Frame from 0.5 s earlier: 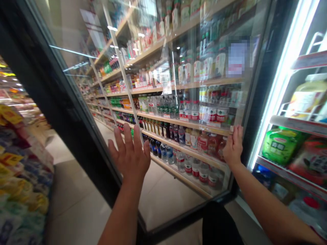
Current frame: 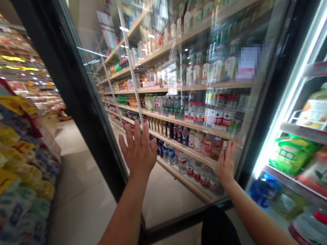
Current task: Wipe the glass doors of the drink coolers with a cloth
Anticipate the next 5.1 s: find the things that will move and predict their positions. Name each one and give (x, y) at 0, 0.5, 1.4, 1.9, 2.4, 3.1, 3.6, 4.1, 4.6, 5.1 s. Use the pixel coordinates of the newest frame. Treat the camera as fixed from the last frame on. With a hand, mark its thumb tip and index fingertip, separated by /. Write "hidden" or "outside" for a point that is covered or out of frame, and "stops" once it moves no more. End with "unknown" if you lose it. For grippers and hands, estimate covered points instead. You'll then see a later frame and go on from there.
small whitish cloth: (226, 146) (185, 163) (165, 131) (148, 100) (162, 82) (196, 88) (220, 95) (232, 103) (240, 122) (230, 129)
black-framed glass cooler door: (176, 103) (176, 104) (178, 103) (177, 100) (180, 100) (181, 107) (183, 103) (184, 103) (183, 103) (180, 103)
right hand: (221, 154)/(229, 143) (191, 169)/(182, 162) (170, 142)/(156, 133) (153, 121)/(140, 110) (163, 99)/(148, 79) (199, 104)/(190, 88) (224, 106)/(221, 90) (234, 111)/(234, 96) (238, 128)/(243, 115) (229, 138)/(232, 125)

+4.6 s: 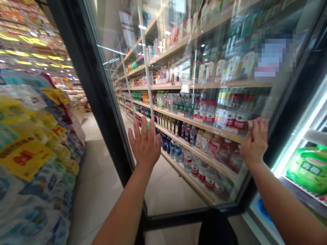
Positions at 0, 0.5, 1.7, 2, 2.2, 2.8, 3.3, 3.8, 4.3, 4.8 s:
small whitish cloth: (252, 125) (240, 131) (167, 156) (160, 170) (171, 157) (211, 154) (241, 147) (251, 119) (213, 120) (179, 129)
black-framed glass cooler door: (189, 101) (186, 100) (181, 100) stops
right hand: (249, 131)/(256, 118) (238, 141)/(241, 127) (171, 167)/(161, 162) (165, 180)/(156, 176) (177, 168)/(166, 164) (211, 163)/(208, 154) (237, 153)/(243, 142) (248, 128)/(253, 114) (215, 134)/(212, 121) (186, 139)/(173, 128)

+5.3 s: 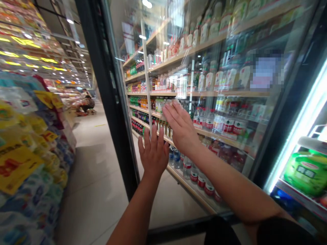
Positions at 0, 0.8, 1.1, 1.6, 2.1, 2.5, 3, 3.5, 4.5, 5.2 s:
small whitish cloth: (168, 108) (231, 96) (241, 105) (266, 91) (261, 73) (231, 75) (193, 92) (167, 106) (160, 88) (205, 70)
right hand: (172, 128)/(164, 111) (232, 108)/(231, 89) (244, 115)/(246, 98) (263, 102)/(270, 85) (257, 85)/(260, 67) (235, 88)/(231, 71) (197, 103)/(187, 85) (171, 121)/(155, 111) (166, 103)/(151, 92) (206, 86)/(197, 70)

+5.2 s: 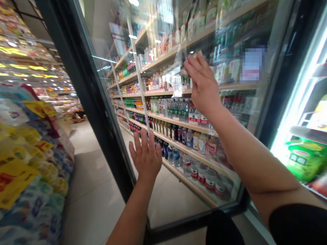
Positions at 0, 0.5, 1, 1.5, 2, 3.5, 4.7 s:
small whitish cloth: (188, 67) (213, 70) (245, 79) (256, 94) (240, 119) (177, 133) (192, 142)
left hand: (159, 145)/(152, 132) (158, 145)/(152, 132) (159, 146)/(152, 132) (159, 145)/(152, 132) (158, 145)/(152, 133) (159, 146)/(151, 133) (166, 152)/(162, 140)
right hand: (192, 83)/(180, 68) (218, 77)/(211, 63) (247, 85)/(245, 71) (257, 99)/(257, 86) (239, 127)/(238, 114) (180, 146)/(169, 137) (191, 157)/(188, 143)

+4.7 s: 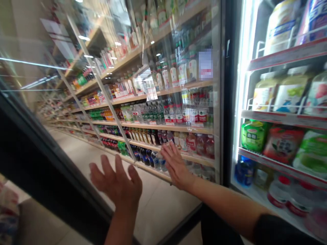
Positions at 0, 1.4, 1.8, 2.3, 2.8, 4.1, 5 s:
small whitish cloth: (166, 148) (181, 153) (187, 149) (171, 156) (133, 165) (144, 128) (197, 127)
left hand: (139, 168)/(127, 158) (182, 163)/(188, 150) (186, 159)/(191, 149) (171, 166)/(177, 154) (142, 178)/(148, 165) (153, 143)/(154, 126) (198, 137)/(203, 126)
right hand: (168, 164)/(162, 151) (199, 136)/(200, 124) (199, 136)/(201, 125) (200, 136)/(201, 125) (201, 136)/(201, 125) (200, 138)/(201, 127) (202, 137)/(206, 125)

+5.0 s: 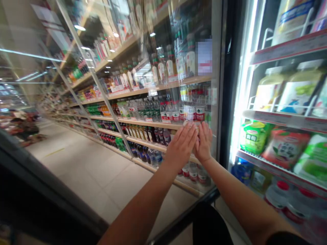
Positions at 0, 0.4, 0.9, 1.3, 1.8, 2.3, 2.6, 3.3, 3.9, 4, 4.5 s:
small whitish cloth: (190, 128) (190, 117) (166, 100) (141, 114) (97, 153) (82, 155) (71, 135) (115, 106) (159, 111) (164, 113) (170, 135)
black-framed glass cooler door: (138, 108) (139, 107) (138, 110) (137, 111) (138, 110) (139, 112) (140, 111) (138, 110) (135, 107) (134, 108) (130, 110)
left hand: (191, 139)/(197, 127) (192, 128)/(198, 113) (167, 120)/(176, 101) (145, 135)/(152, 116) (110, 166)/(107, 148) (94, 168)/(85, 149) (88, 152)/(74, 129) (126, 129)/(128, 107) (164, 129)/(170, 110) (174, 131)/(175, 111) (146, 155)/(140, 139)
right hand: (197, 138)/(201, 125) (197, 138)/(201, 126) (198, 139)/(201, 126) (198, 139)/(201, 127) (194, 133)/(196, 119) (195, 134)/(197, 121) (195, 135)/(197, 120) (195, 134)/(196, 120) (195, 134)/(197, 121) (192, 135)/(195, 121) (171, 145)/(166, 132)

